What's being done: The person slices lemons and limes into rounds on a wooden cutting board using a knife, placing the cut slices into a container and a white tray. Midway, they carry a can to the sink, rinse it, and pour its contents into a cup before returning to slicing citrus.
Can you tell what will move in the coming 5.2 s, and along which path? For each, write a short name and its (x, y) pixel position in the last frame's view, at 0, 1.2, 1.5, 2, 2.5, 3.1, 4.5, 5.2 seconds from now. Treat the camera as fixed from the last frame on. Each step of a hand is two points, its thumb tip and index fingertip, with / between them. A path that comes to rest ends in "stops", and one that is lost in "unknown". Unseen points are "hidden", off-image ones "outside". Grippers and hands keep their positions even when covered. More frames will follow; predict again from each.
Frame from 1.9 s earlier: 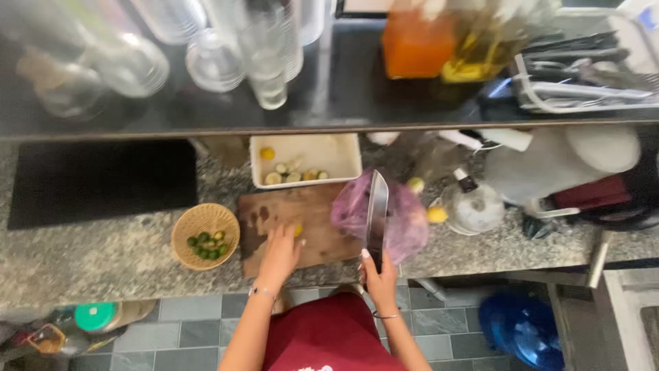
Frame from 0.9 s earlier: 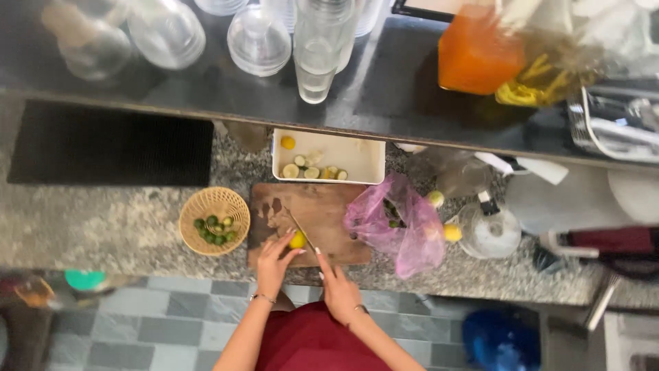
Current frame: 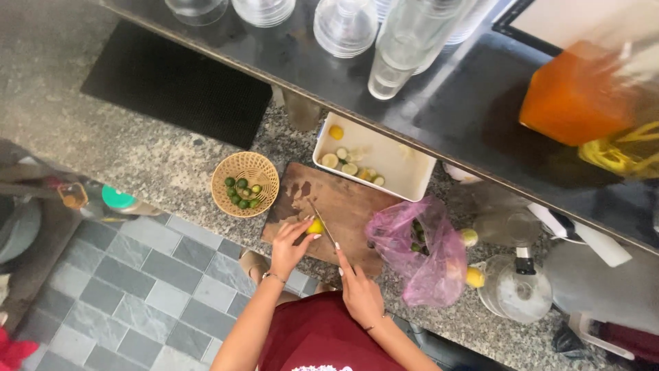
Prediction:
kitchen knife with black handle: (327, 231) (330, 238) (326, 234) (327, 237) (329, 234) (318, 218) (324, 235) (334, 238)
right hand: (344, 276)/(341, 247) (344, 280)/(343, 254) (340, 280)/(338, 251) (343, 283)/(337, 251) (340, 276)/(343, 247) (328, 255)/(327, 225) (336, 273)/(337, 243) (345, 278)/(350, 248)

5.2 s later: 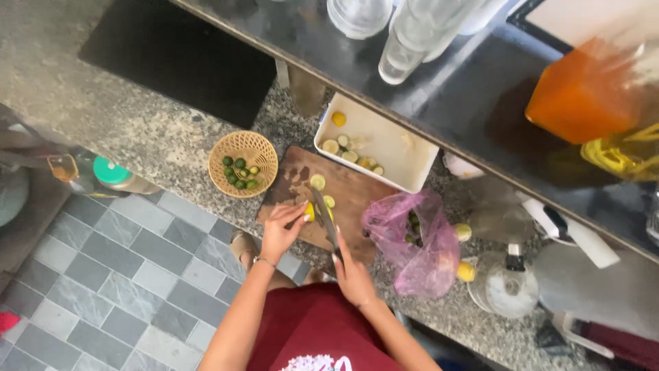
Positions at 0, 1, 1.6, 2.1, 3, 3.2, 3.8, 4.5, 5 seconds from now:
kitchen knife with black handle: (327, 221) (317, 213) (314, 210) (326, 231) (315, 221) (324, 230) (315, 216) (315, 216) (309, 209)
right hand: (336, 261)/(343, 232) (326, 256)/(329, 226) (322, 250)/(325, 220) (336, 269)/(340, 237) (327, 270)/(327, 237) (335, 271)/(340, 242) (324, 256)/(329, 227) (324, 255)/(330, 225) (317, 245)/(319, 215)

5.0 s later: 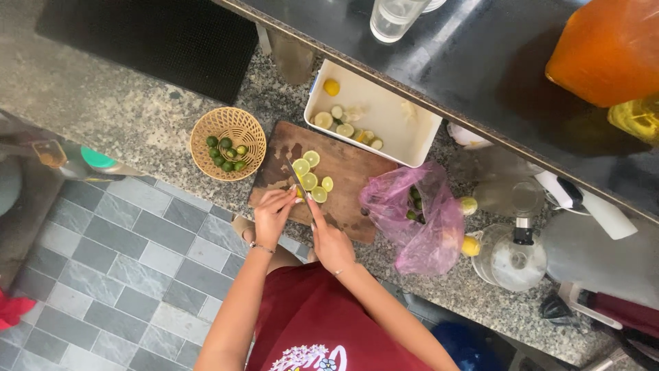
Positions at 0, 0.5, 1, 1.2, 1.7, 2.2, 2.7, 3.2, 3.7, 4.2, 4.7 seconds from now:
kitchen knife with black handle: (303, 192) (301, 194) (326, 211) (329, 214) (339, 225) (339, 225) (339, 225) (339, 225) (339, 225) (339, 225) (325, 203)
white and yellow tin can: (466, 136) (466, 136) (466, 136) (466, 136) (461, 144) (444, 138) (340, 197) (287, 223) (252, 180) (223, 132) (221, 127)
wicker basket of small limes: (228, 143) (228, 143) (228, 143) (228, 143) (228, 143) (228, 143) (228, 143) (228, 143) (207, 148) (170, 153) (156, 146)
left hand: (294, 200)/(293, 191) (293, 205)/(292, 195) (298, 203)/(292, 188) (301, 205)/(292, 181) (301, 206)/(301, 193) (267, 214)/(271, 206) (311, 225)/(298, 178) (261, 210)/(242, 147) (226, 180)/(189, 124) (221, 192)/(185, 139) (274, 192)/(273, 167)
right hand: (314, 229)/(314, 199) (319, 238)/(311, 203) (330, 248)/(337, 218) (339, 248)/(339, 223) (440, 152)/(454, 139) (435, 148)/(434, 136) (341, 255)/(332, 234) (298, 279)/(287, 262) (274, 230)/(262, 222) (234, 166)/(230, 158) (330, 231)/(352, 218)

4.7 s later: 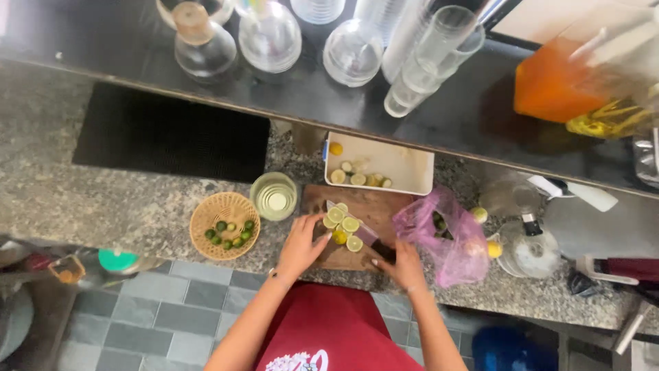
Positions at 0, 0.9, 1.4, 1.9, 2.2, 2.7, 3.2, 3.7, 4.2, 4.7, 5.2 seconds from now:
kitchen knife with black handle: (368, 236) (365, 231) (360, 226) (387, 212) (389, 213) (385, 222) (366, 212) (366, 212) (366, 212) (366, 212) hidden
white and yellow tin can: (275, 196) (275, 196) (275, 196) (275, 196) (275, 196) (275, 196) (275, 196) (275, 196) (284, 184) (349, 222) (365, 243)
round lemon slice: (336, 214) (336, 214) (329, 206) (299, 202) (278, 200) (278, 200) (278, 200) (278, 200) hidden hidden hidden
round lemon slice: (350, 224) (273, 190) hidden hidden hidden hidden hidden hidden hidden hidden hidden
left hand: (327, 237)/(321, 216) (272, 198)/(267, 184) (331, 211)/(316, 204) (283, 199)/(271, 183) (350, 221)/(348, 198) (337, 226)/(338, 213) (293, 191)/(294, 185) (343, 214)/(343, 203) (303, 204)/(258, 163) (315, 207)/(354, 213) (329, 219)/(361, 222)
right hand: (376, 261)/(391, 244) (382, 265)/(388, 252) (376, 262)/(384, 247) (398, 252)/(407, 237) (402, 254)/(410, 239) (401, 258)/(408, 244) (362, 232)/(362, 223) (367, 241)/(366, 230) (371, 247)/(372, 237) (373, 243)/(376, 216) (403, 236)/(394, 228)

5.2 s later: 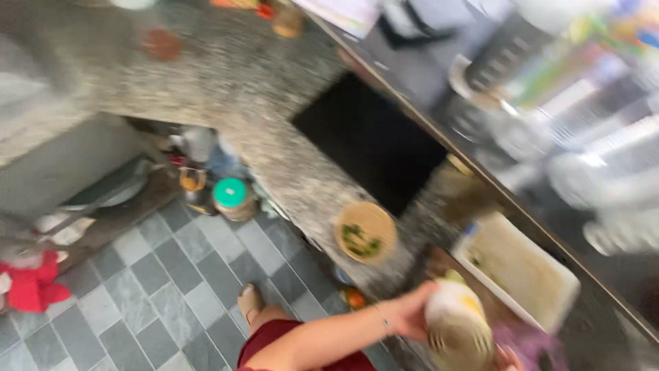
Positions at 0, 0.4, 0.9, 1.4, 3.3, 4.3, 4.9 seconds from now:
white and yellow tin can: (457, 325) (242, 226) (92, 251) outside outside outside outside
left hand: (438, 279)/(462, 303) (219, 220)/(238, 209) (70, 262)/(85, 249) outside outside outside outside
right hand: (492, 347)/(483, 331) (377, 240)/(373, 235) (124, 113)/(132, 106) (10, 144)/(4, 141) outside outside outside

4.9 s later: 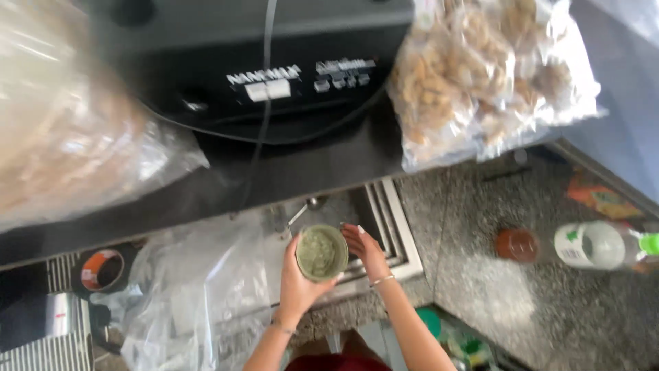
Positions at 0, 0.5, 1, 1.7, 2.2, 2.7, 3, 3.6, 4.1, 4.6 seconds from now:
white and yellow tin can: (320, 253) (451, 298) outside outside outside outside stops
steel ice bin lid: (288, 232) (375, 214) hidden hidden hidden hidden hidden hidden hidden hidden
left hand: (339, 279)/(297, 237) (452, 317)/(444, 265) outside/(420, 370) outside outside outside outside outside outside outside
right hand: (360, 232)/(351, 224) (466, 308)/(451, 291) outside outside outside outside outside outside outside outside

